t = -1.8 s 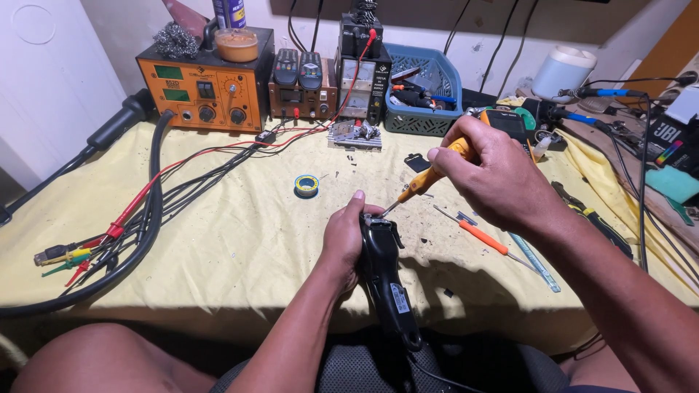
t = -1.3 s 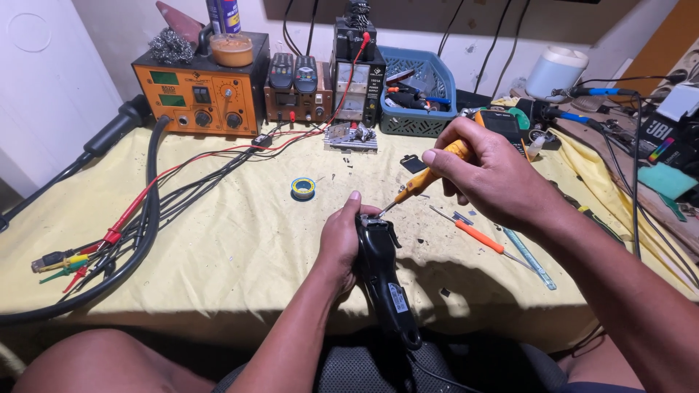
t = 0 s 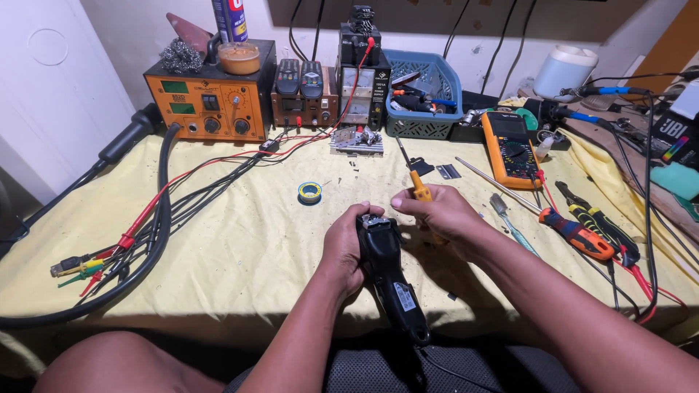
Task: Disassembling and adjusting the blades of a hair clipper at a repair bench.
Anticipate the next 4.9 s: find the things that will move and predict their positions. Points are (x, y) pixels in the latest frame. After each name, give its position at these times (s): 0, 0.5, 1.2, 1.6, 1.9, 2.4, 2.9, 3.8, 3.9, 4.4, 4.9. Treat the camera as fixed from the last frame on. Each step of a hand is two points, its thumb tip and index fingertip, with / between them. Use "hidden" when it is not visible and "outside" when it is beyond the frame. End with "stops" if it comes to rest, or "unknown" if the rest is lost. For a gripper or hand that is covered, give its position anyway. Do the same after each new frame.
yellow-handled screwdriver: (422, 192) (401, 189) (425, 213) (425, 213) (425, 209) (427, 206) (429, 206) (426, 218) stops
left hand: (368, 204)/(382, 214) (369, 208)/(367, 217) (364, 202)/(367, 207) (365, 203)/(366, 208) (368, 205)/(367, 211) (371, 211)/(368, 216) (372, 214)/(372, 220) (372, 209)/(368, 214) (372, 210)/(366, 216) (372, 209)/(369, 216) (373, 206)/(376, 219)
right hand: (392, 205)/(397, 205) (370, 208)/(374, 199) (429, 221)/(409, 205) (428, 224)/(410, 205) (429, 219)/(408, 202) (430, 223)/(407, 205) (432, 228)/(409, 207) (421, 237)/(403, 214) (424, 236)/(407, 212) stops

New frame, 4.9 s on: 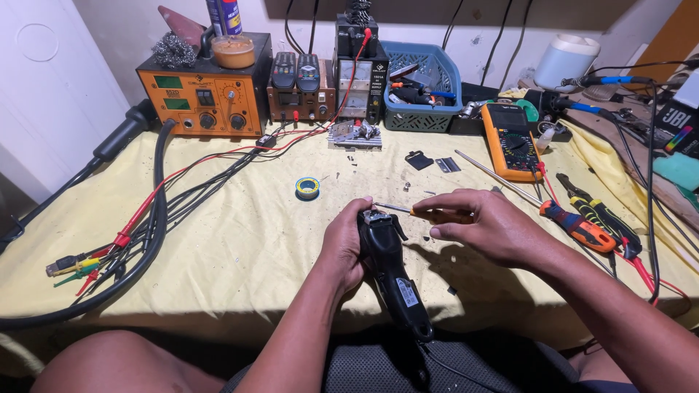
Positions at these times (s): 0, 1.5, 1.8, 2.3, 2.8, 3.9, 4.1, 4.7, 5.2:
yellow-handled screwdriver: (430, 214) (441, 170) (443, 167) (444, 168) (467, 171) (459, 187) stops
left hand: (373, 201)/(376, 215) (377, 202)/(382, 216) (377, 204)/(383, 217) (374, 197)/(390, 212) (370, 193)/(386, 209) stops
right hand: (427, 235)/(409, 207) (447, 163)/(467, 143) (447, 146)/(475, 129) (450, 147)/(475, 131) (487, 144)/(519, 136) (470, 164)/(504, 152) stops

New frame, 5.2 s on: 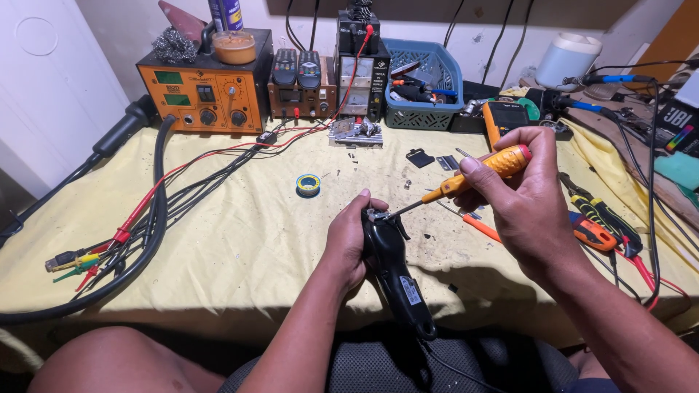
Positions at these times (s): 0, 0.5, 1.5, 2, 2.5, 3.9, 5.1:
yellow-handled screwdriver: (458, 183) (451, 183) (450, 184) (436, 177) (434, 173) (433, 168) (438, 171)
right hand: (467, 162)/(504, 147) (460, 159)/(495, 142) (458, 162)/(494, 146) (434, 157)/(461, 134) (433, 149)/(450, 132) (471, 110)/(452, 102) (457, 122)/(454, 113)

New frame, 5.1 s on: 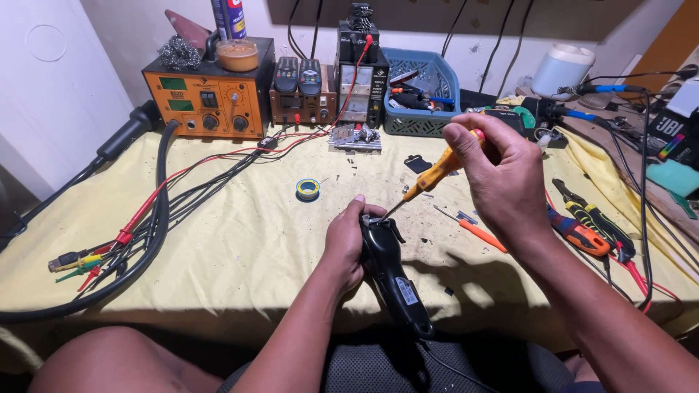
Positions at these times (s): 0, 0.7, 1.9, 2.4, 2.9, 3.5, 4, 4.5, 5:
yellow-handled screwdriver: (435, 175) (428, 171) (422, 167) (422, 168) (422, 173) (423, 173) (430, 174) (428, 177) (425, 178)
left hand: (363, 200)/(384, 214) (359, 197)/(381, 213) (358, 198)/(380, 213) (353, 192)/(381, 211) (351, 191)/(379, 210) (354, 192)/(381, 211) stops
right hand: (453, 128)/(450, 119) (446, 129)/(436, 114) (446, 128)/(425, 110) (437, 130)/(422, 122) (433, 135)/(435, 143) (435, 138)/(427, 141) (447, 133)/(461, 165) (438, 144)/(440, 159) (431, 139)/(445, 167)

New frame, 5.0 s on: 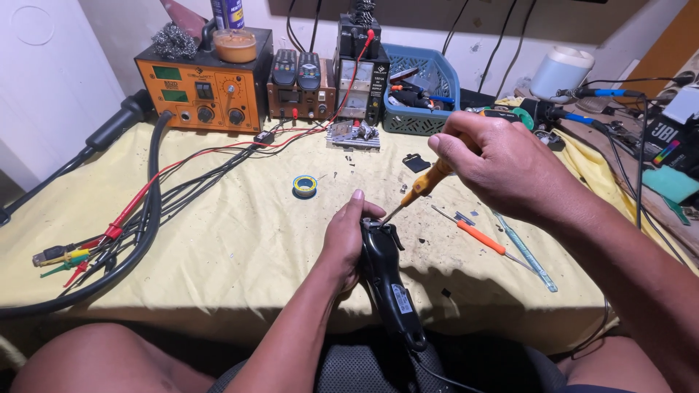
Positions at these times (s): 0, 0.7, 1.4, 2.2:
yellow-handled screwdriver: (429, 179) (431, 178) (440, 186) (493, 210)
right hand: (437, 139)/(450, 168) (433, 153)/(444, 167) (445, 152)/(467, 183) (507, 223)/(500, 213)

